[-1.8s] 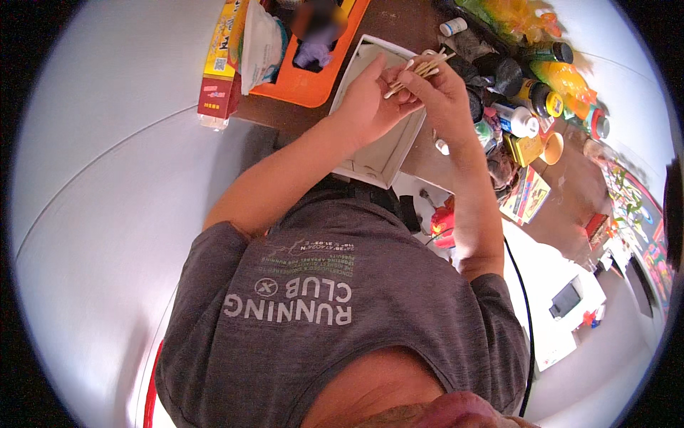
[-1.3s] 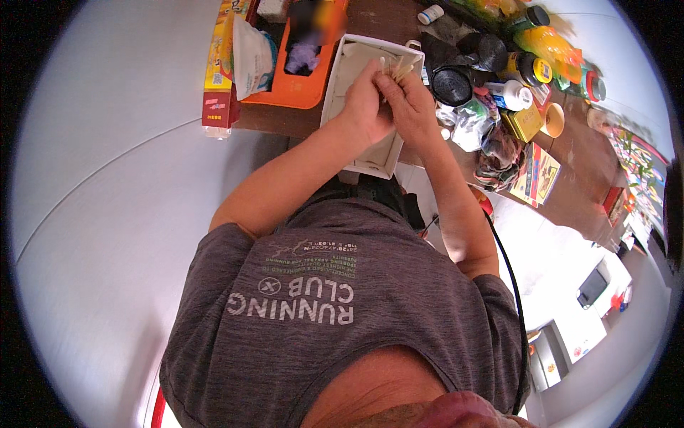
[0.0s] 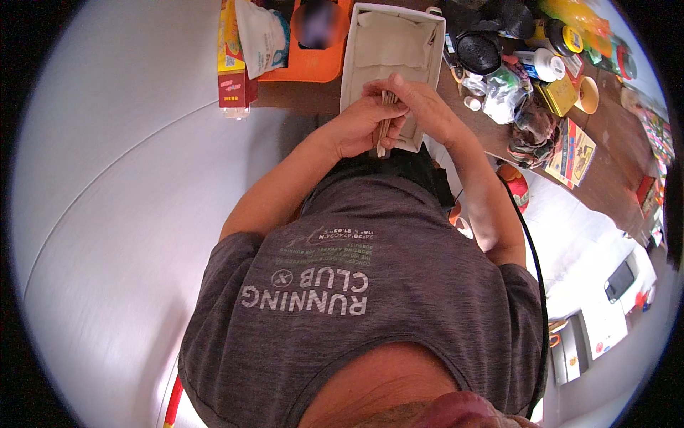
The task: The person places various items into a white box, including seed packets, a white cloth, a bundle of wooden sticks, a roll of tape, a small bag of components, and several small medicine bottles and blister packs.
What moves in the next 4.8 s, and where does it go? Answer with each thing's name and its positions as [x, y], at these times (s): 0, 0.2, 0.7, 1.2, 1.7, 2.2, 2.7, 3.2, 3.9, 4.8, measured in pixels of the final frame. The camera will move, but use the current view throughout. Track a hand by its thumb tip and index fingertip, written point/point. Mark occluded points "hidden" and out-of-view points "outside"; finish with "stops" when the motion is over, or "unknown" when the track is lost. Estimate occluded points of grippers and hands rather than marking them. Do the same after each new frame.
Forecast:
bundle of wooden cotton swabs: [385, 123] [368, 111] [358, 91] [360, 77] [360, 84] [358, 84] hidden hidden [358, 104] [358, 104]
roll of black plastic bags: [478, 51] [478, 51] [478, 51] [478, 51] [478, 51] [477, 36] [509, 66] [479, 77] [481, 92] [420, 25]
left hand: [402, 102]/[405, 115] [386, 99]/[386, 105] [363, 93]/[358, 88] [364, 94]/[359, 75] [372, 98]/[363, 91] [380, 101]/[368, 90] [466, 88]/[466, 42] [439, 38]/[466, 51] [454, 74]/[463, 60] [367, 9]/[415, 14]
right hand: [398, 72]/[371, 85] [429, 54]/[403, 60] [527, 96]/[510, 88] [489, 110]/[487, 103] [460, 64]/[464, 26] [472, 60]/[475, 27] [506, 80]/[520, 43] [477, 124]/[502, 49] [484, 95]/[499, 68] [425, 192]/[376, 174]

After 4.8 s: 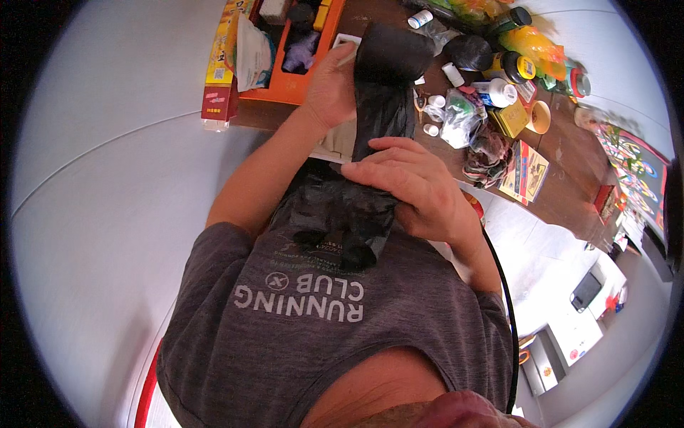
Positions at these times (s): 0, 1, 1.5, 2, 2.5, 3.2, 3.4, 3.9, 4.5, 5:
roll of black plastic bags: [393, 56] [427, 35] [521, 24] [623, 69] hidden [595, 45] [572, 23] [559, 30] [539, 30] [543, 47]
left hand: [349, 41]/[388, 48] [382, 90]/[386, 86] [370, 127]/[376, 117] outside unknown
right hand: [392, 195]/[352, 172] [415, 54]/[429, 24] [488, 36]/[522, 5] unknown

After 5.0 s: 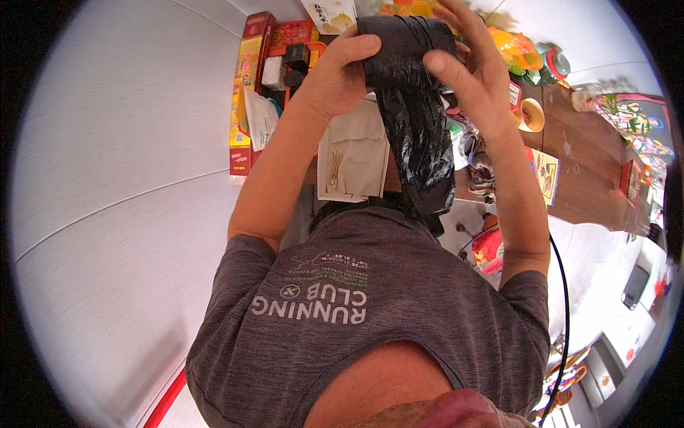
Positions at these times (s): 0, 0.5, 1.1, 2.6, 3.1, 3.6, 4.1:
roll of black plastic bags: [406, 51] [391, 57] [396, 52] [373, 140] [366, 121] [379, 106] [380, 108]
left hand: [370, 37]/[393, 24] [381, 43]/[387, 31] [382, 46]/[377, 31] [371, 161]/[359, 121] [366, 137]/[359, 105] [382, 122]/[392, 107] [384, 128]/[395, 99]
right hand: [421, 67]/outside [400, 78]/[413, 18] [412, 71]/[415, 23] [378, 149]/[381, 119] [385, 142]/[387, 117] [434, 107]/[442, 89] [448, 83]/[445, 54]

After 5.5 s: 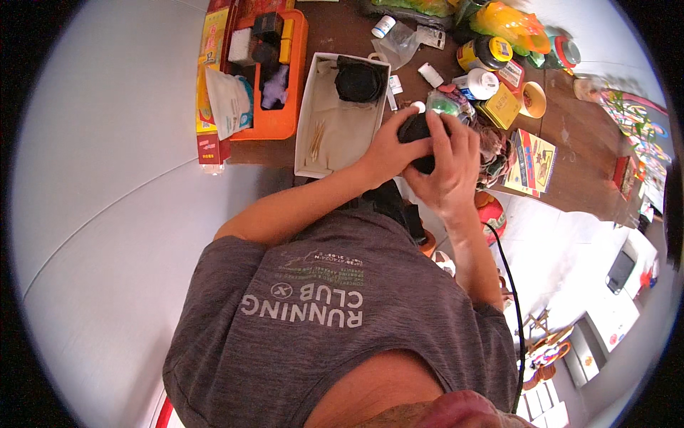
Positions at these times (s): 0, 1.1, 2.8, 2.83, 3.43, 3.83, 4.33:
roll of black plastic bags: [421, 141] [351, 118] stops
clear zip bag of small dark components: [397, 46] [397, 46] [424, 60] [424, 62] [476, 129] [516, 157] [531, 175]
left hand: [433, 144]/[420, 110] [361, 123]/[350, 105] [351, 113]/[326, 93] [356, 109]/[332, 88] [477, 116]/[481, 110] [522, 140]/[529, 120] [535, 157]/[550, 139]
right hand: [417, 161]/[433, 114] [363, 135]/[361, 117] [452, 63]/[458, 55] [453, 66]/[460, 58] [497, 143]/[508, 124] [525, 176]/[540, 163] [534, 186]/[545, 178]

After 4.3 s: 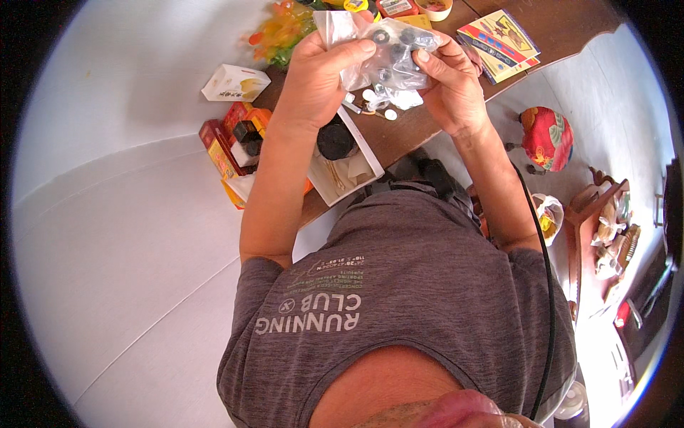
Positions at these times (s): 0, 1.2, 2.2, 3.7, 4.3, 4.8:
clear zip bag of small dark components: [379, 53] [361, 44] [306, 162] hidden hidden hidden
left hand: [365, 43]/[368, 19] [308, 50]/[326, 52] [324, 168]/[328, 162] [305, 129]/[309, 130] [306, 153]/[298, 153] [298, 153]/[289, 153]
right hand: [421, 53]/[421, 37] [384, 54]/[377, 42] [325, 142]/[320, 138] [361, 114]/[353, 107] [388, 101]/[384, 91] [402, 96]/[401, 70]

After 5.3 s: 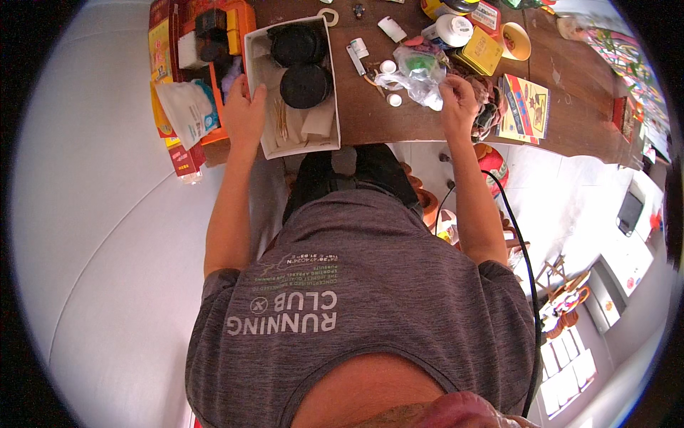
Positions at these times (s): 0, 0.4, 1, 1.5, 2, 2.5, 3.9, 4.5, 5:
crumpled clear plastic bag with green contents: [418, 74] [410, 73] [407, 73] [399, 73] stops
small white medicine bottle: [391, 29] [391, 29] [391, 29] [391, 29] [391, 29] [392, 23] [269, 76] [266, 72] hidden
small white medicine bottle with blue label: outside outside outside outside outside outside outside outside [295, 25]
left hand: [262, 85]/[242, 77] [267, 84]/[247, 73] [279, 82]/[260, 68] [292, 90]/[277, 73] [318, 102]/[309, 85] [315, 106]/[321, 89] [303, 127]/[299, 110] [271, 92]/[270, 77] [267, 72]/[266, 64]
right hand: [442, 87]/[446, 80] [412, 114]/[405, 101] [415, 109]/[417, 81] [410, 105]/[416, 83] [376, 80]/[382, 63] [393, 31]/[400, 17] [286, 33]/[284, 22] outside [301, 31]/[295, 11]

